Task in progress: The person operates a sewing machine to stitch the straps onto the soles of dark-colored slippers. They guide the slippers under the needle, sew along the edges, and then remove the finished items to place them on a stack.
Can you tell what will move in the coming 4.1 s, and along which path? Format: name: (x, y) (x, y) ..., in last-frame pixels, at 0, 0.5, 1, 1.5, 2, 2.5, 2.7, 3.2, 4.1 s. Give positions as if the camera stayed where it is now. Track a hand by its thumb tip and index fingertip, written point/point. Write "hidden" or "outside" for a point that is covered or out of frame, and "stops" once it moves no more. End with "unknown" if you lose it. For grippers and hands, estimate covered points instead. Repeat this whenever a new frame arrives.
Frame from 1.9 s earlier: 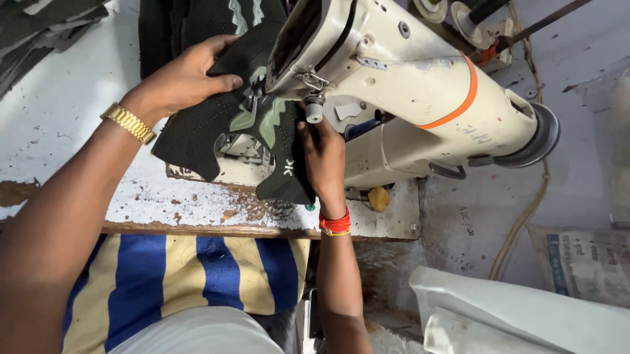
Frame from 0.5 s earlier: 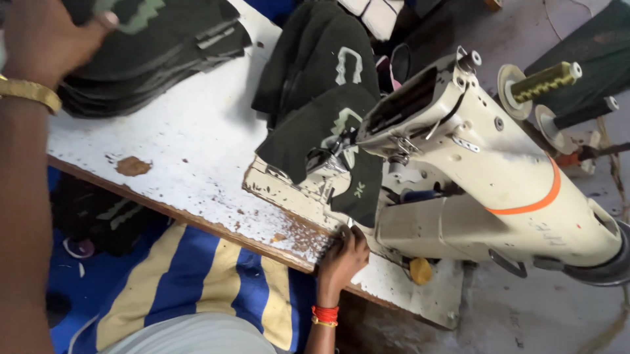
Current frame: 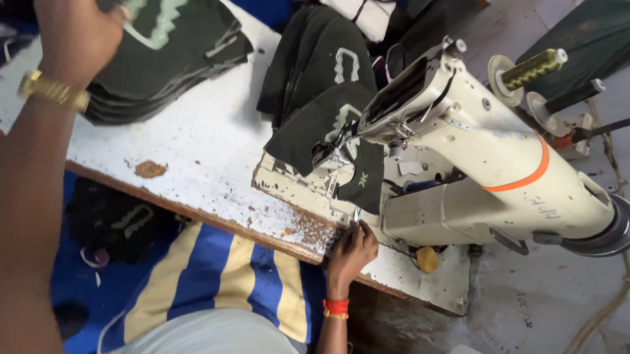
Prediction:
dark shoe upper with green trim: (330, 136) (330, 136) (330, 136) (330, 136) (330, 136) (330, 136) (330, 136) (330, 136) (388, 78)
dark shoe upper with green trim: (157, 25) (268, 218) (338, 179) (338, 170) (346, 162) (348, 156) (348, 152) (344, 162) (346, 156)
green thread snips: (356, 218) hidden hidden hidden hidden (369, 221) (369, 221) (370, 221) (402, 210)
left hand: (114, 13)/(107, 9) (229, 238)/(235, 226) (336, 165)/(342, 150) (333, 153)/(337, 142) (340, 146)/(341, 132) (342, 137)/(343, 118) (343, 131)/(344, 112) (309, 71)/(309, 71) (357, 70)/(370, 73)
right hand: (348, 232)/(354, 222) (304, 266)/(303, 231) (369, 192)/(376, 179) (364, 179)/(361, 172) (371, 168)/(368, 163) (377, 157)/(373, 156) (377, 157)/(378, 157) (362, 228)/(372, 226) (391, 209)/(409, 198)

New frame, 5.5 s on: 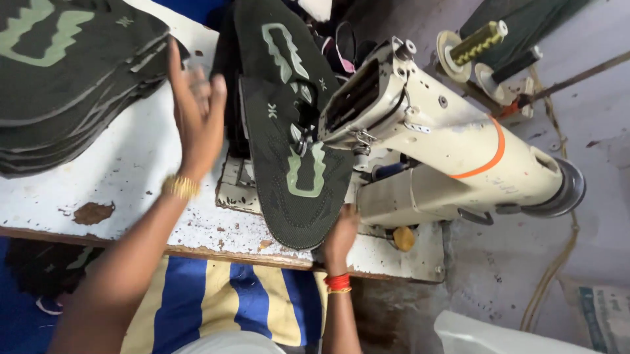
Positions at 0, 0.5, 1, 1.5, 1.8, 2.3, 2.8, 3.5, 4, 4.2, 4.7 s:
dark shoe upper with green trim: (303, 165) (306, 159) (307, 161) (303, 158) (306, 151) (305, 153) (303, 142) (311, 151) (321, 161) (321, 162) (301, 159)
left hand: (221, 80)/(168, 47) (295, 164)/(290, 140) (292, 160)/(280, 133) (292, 157)/(288, 126) (296, 155)/(283, 126) (291, 142)/(291, 110) (288, 140)/(285, 108) (299, 119)/(312, 99) (315, 125)/(304, 122) (272, 86)/(291, 95) (286, 164)/(286, 161)
right hand: (341, 212)/(344, 199) (330, 170)/(329, 153) (328, 170)/(327, 157) (326, 171)/(331, 155) (329, 159)/(326, 150) (328, 169)/(329, 155) (327, 152)/(326, 146) (320, 175)/(324, 160) (308, 197)/(318, 174) (312, 216)/(317, 192) (309, 174)/(310, 156)

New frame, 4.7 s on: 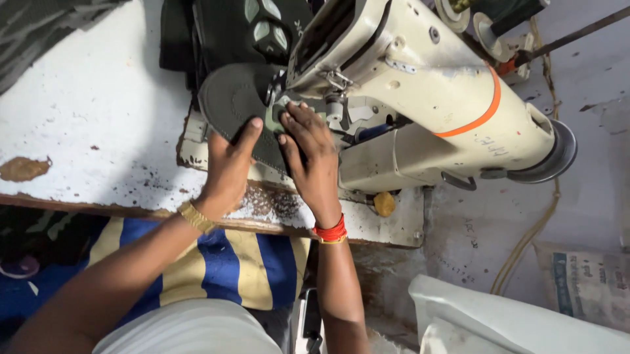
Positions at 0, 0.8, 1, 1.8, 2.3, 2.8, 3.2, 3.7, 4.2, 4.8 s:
dark shoe upper with green trim: (276, 120) (277, 122) (277, 122) (277, 139) (270, 143) (292, 134) (292, 131) (281, 125) (287, 121) (281, 125)
left hand: (258, 125)/(259, 122) (268, 96)/(271, 97) (268, 93)/(275, 88) (260, 96)/(262, 84) (254, 110)/(265, 66) (266, 116)/(265, 70) (265, 103)/(263, 56) (265, 94)/(282, 56) (260, 88)/(258, 44) (278, 88)/(294, 45)
right hand: (283, 137)/(284, 115) (288, 130)/(293, 106) (288, 133)/(291, 108) (299, 133)/(316, 114) (300, 167)/(310, 138) (323, 139)/(318, 120) (319, 140)/(314, 124) (311, 146)/(315, 123) (318, 125)/(312, 107) (311, 146)/(316, 126)

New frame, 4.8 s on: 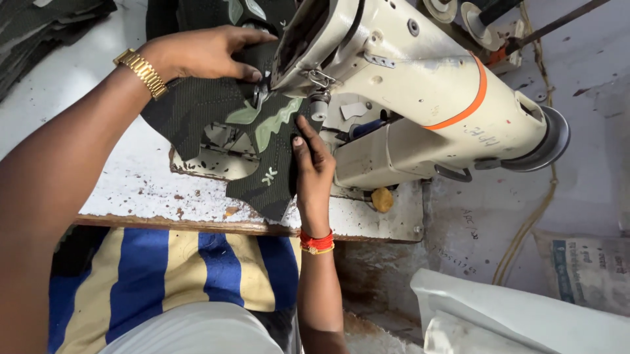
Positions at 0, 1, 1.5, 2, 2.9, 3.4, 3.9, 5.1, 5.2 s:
dark shoe upper with green trim: (254, 113) (250, 87) (228, 88) stops
dark shoe upper with green trim: hidden hidden outside outside outside (216, 221) (252, 156) (255, 138) (258, 135)
left hand: (260, 80)/(274, 34) (248, 57)/(245, 11) (190, 32)/outside outside outside/(7, 191) (178, 233)/(180, 184) (231, 143)/(235, 128) (234, 120)/(232, 92) (235, 118)/(231, 91)
right hand: (297, 137)/(301, 117) (304, 99)/(306, 92) (338, 124)/(342, 109) (297, 198)/(299, 183) (212, 250)/(215, 215) (261, 233)/(273, 191) (284, 160)/(285, 145) (289, 133)/(288, 123) (290, 129)/(290, 120)

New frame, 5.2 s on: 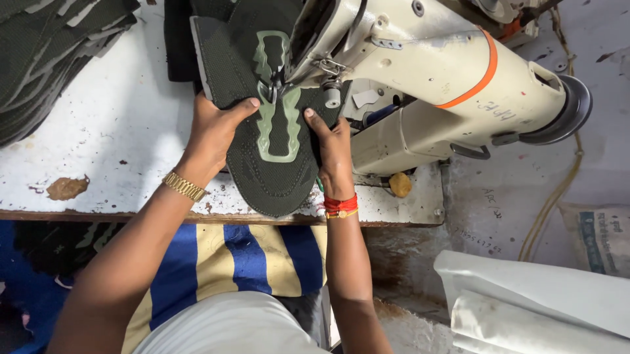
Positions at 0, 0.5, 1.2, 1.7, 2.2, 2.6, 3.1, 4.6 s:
dark shoe upper with green trim: (271, 44) (271, 44) (271, 44) (271, 44) (248, 19) outside outside outside
dark shoe upper with green trim: (278, 121) (281, 114) (279, 107) (279, 104) (282, 112) (282, 112) (282, 112) (271, 108)
green thread snips: (323, 179) (323, 179) (333, 178) (341, 176) (333, 133) hidden hidden (310, 181)
left hand: (256, 105)/(251, 80) (257, 92)/(244, 63) (257, 90)/(239, 66) (160, 63)/(159, 47) (213, 19)/(229, 29) (233, 5)/(233, 17) (242, 5)/outside (254, 112)/(232, 77)
right hand: (308, 113)/(307, 105) (311, 96)/(311, 95) (323, 181)/(331, 168) (341, 184)/(347, 176) (330, 145)/(346, 123) (317, 99)/(313, 85) (315, 97)/(306, 81) (319, 120)/(319, 104)

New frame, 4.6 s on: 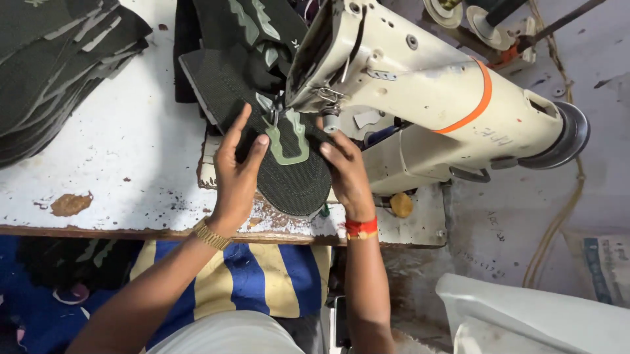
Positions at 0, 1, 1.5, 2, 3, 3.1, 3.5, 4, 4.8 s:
dark shoe upper with green trim: (283, 133) (279, 130) (282, 118) (280, 118) (293, 128) (296, 129) (291, 130) (271, 125) (276, 125)
left hand: (268, 139)/(248, 105) (265, 125)/(259, 91) (267, 119)/(247, 88) (266, 110)/(262, 73) (285, 88)/(286, 80) (290, 88)/(278, 80) (223, 62)/(248, 67) (254, 127)/(253, 118) (267, 107)/(271, 96)
right hand: (329, 146)/(330, 129) (300, 144)/(305, 128) (308, 127)/(304, 115) (305, 134)/(308, 119) (293, 156)/(301, 136) (289, 160)/(299, 138) (301, 179)/(302, 158) (276, 147)/(279, 122) (280, 145)/(288, 120)

